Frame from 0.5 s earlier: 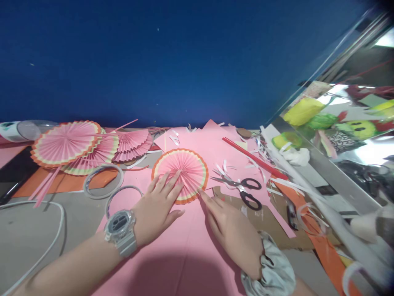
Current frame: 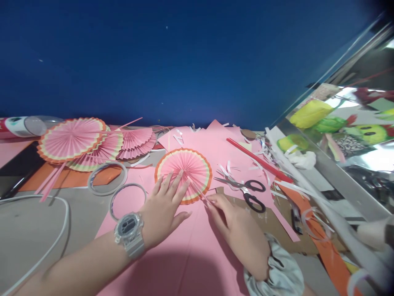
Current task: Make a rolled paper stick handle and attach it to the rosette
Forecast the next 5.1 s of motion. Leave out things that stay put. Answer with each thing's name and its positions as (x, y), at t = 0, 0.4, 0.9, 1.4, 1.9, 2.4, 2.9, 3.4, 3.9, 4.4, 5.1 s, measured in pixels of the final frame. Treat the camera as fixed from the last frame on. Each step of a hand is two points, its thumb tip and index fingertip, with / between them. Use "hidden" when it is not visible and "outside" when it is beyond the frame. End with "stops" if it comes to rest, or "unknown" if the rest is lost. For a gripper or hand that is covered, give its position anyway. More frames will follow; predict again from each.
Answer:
pink pleated paper rosette with orange and yellow rim: (183, 175) (183, 176) (185, 172) (180, 182) stops
thin pink rolled paper stick: (199, 192) (208, 189) (215, 190) (206, 207) (197, 206) (194, 206) (194, 208) (194, 206) stops
left hand: (189, 209)/(189, 181) (187, 201)/(189, 183) (175, 194)/(184, 189) (194, 226)/(182, 186) (194, 227)/(180, 187) (192, 223)/(181, 187) (194, 232)/(192, 195) (195, 232)/(181, 188) (196, 230)/(181, 188) (195, 228)/(187, 190) (193, 227)/(185, 191)
right hand: (212, 203)/(206, 201) (220, 200)/(216, 195) (227, 200)/(223, 195) (217, 214)/(213, 216) (205, 212)/(204, 218) (199, 213)/(202, 217) (199, 216)/(202, 221) (202, 215)/(203, 222) (202, 214)/(201, 219) (200, 215)/(202, 219) (200, 213)/(201, 216)

